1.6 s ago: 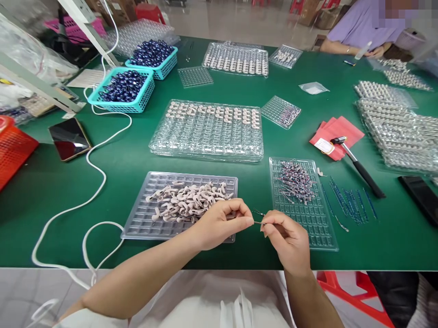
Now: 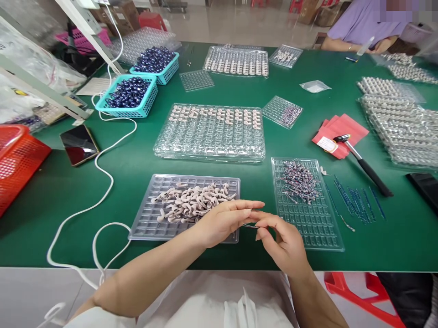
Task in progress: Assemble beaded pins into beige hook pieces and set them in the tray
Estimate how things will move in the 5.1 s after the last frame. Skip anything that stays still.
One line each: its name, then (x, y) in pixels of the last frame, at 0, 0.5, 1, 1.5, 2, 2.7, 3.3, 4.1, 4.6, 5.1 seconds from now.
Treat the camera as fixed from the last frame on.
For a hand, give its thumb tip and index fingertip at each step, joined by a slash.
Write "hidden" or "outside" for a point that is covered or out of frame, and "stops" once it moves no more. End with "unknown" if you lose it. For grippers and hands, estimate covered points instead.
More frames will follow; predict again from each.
beige hook piece: hidden (251, 213) (249, 212) (246, 213) (256, 217) (256, 215) (258, 218) (259, 215) (261, 217) (261, 219)
beaded wire pin: (252, 227) (263, 216) (262, 215) (262, 216) (261, 217) (261, 217) hidden hidden hidden hidden
left hand: (254, 211)/(264, 205) (259, 219)/(258, 213) (257, 218)/(257, 211) (257, 218)/(260, 212) (256, 218)/(263, 211) (256, 218)/(262, 210) (257, 220)/(263, 214) (257, 217)/(259, 215) (257, 220)/(263, 217) (256, 221)/(264, 219)
right hand: (261, 229)/(257, 231) (275, 221)/(271, 223) (272, 220)/(268, 222) (270, 220)/(267, 223) (267, 221)/(264, 224) (267, 220)/(264, 226) (265, 221)/(262, 226) (267, 221)/(263, 213) (268, 222)/(264, 218) (267, 224)/(263, 219)

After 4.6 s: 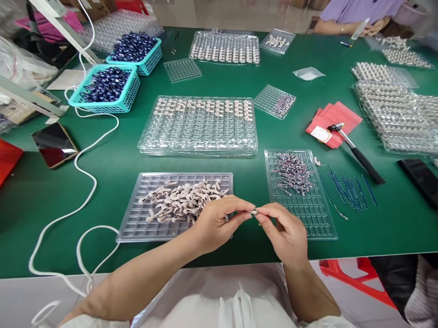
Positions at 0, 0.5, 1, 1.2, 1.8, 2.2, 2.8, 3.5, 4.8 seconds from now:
beige hook piece: (253, 212) (253, 214) (254, 212) (254, 211) (227, 204) hidden hidden hidden hidden
left hand: (249, 215)/(256, 212) (248, 217)/(256, 214) (254, 224)/(256, 207) (254, 223)/(255, 207) (222, 210)/(226, 200) (170, 184)/(172, 174) (192, 102)/(186, 102) (197, 101)/(194, 102) (256, 231)/(252, 216)
right hand: (261, 217)/(257, 213) (260, 219)/(255, 214) (263, 215)/(262, 217) (265, 213)/(264, 217) (259, 219)/(257, 216) (260, 222)/(256, 219) (258, 218)/(253, 219) (270, 217)/(264, 216) (259, 220)/(257, 225)

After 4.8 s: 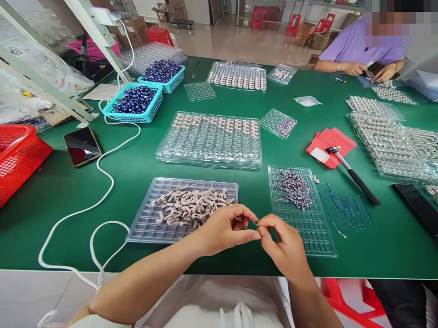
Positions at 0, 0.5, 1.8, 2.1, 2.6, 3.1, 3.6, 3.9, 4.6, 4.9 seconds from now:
left hand: (261, 236)/(257, 224) (256, 218)/(253, 224) (259, 222)/(249, 230) (258, 222)/(247, 233) (257, 223)/(245, 228) (255, 215)/(260, 213) (259, 228)/(252, 218) (260, 227)/(249, 218) (260, 227)/(249, 219) (258, 226)/(252, 220)
right hand: (262, 228)/(261, 233) (259, 227)/(259, 223) (266, 226)/(262, 231) (265, 225)/(264, 232) (270, 225)/(267, 231) (273, 224)/(269, 226) (271, 224)/(269, 227) (269, 224)/(268, 228) (264, 223)/(263, 229) (262, 224)/(259, 229)

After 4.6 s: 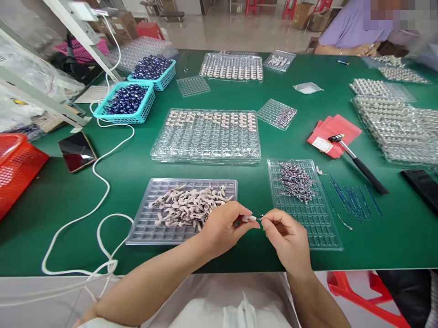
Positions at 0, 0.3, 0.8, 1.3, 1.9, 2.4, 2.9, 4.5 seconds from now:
beige hook piece: (249, 219) (251, 220) (253, 219) (254, 215) (255, 217) (255, 217) (255, 218) (161, 149)
left hand: (260, 225)/(248, 217) (258, 224)/(251, 218) (255, 222)/(254, 218) (255, 218)/(256, 214) (253, 220)/(257, 216) (253, 221)/(257, 216) (253, 222)/(258, 217) (169, 151)/(170, 144)
right hand: (264, 220)/(263, 226) (262, 221)/(260, 227) (259, 221)/(256, 223) (265, 224)/(262, 217) (265, 226)/(262, 221) (265, 225)/(262, 221) (264, 225)/(260, 220) (280, 221)/(278, 209)

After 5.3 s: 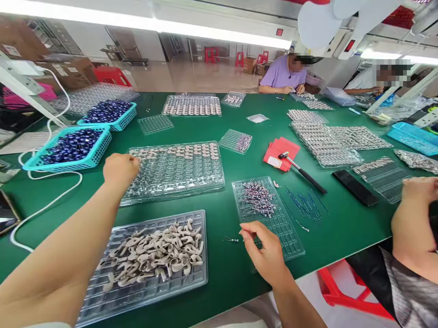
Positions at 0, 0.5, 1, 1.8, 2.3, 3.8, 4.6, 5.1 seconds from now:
beaded wire pin: hidden hidden hidden (220, 245) (218, 244) (219, 254) (226, 241) (225, 241)
left hand: (141, 159)/(140, 164) (203, 221)/(207, 220) (217, 239)/(221, 238) (211, 246)/(213, 238) (214, 243)/(216, 251) (214, 253)/(210, 263) (211, 242)/(222, 237) (217, 244)/(218, 239)
right hand: (249, 233)/(242, 229) (266, 215)/(266, 216) (264, 222)/(263, 223) (229, 252)/(221, 252) (224, 251)/(217, 249) (229, 251)/(226, 255) (235, 241)/(233, 241) (236, 243)/(233, 244)

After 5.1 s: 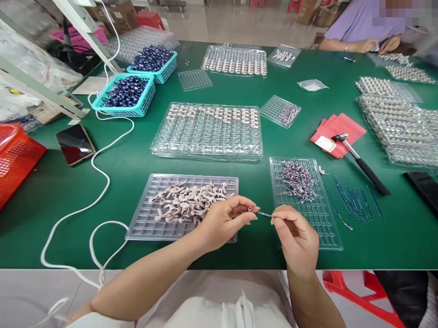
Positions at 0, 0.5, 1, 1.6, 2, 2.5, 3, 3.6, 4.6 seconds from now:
beige hook piece: (250, 210) (246, 212) (246, 213) (247, 213) (250, 215) (252, 216) (252, 215) (258, 214) (258, 215)
beaded wire pin: (264, 214) (260, 214) (258, 214) (259, 214) (257, 215) (255, 215) hidden hidden hidden
left hand: (257, 216)/(255, 210) (257, 220)/(251, 213) (256, 219)/(251, 213) (256, 219)/(251, 213) (254, 217)/(251, 213) (250, 216)/(252, 215) (253, 218)/(258, 198) (254, 216)/(257, 213) (252, 217)/(259, 214)
right hand: (276, 220)/(274, 220) (271, 221)/(269, 220) (268, 221)/(267, 221) (266, 219)/(265, 221) (263, 220)/(259, 220) (260, 220)/(256, 220) (261, 218)/(259, 221) (268, 221)/(265, 217) (265, 223)/(261, 217)

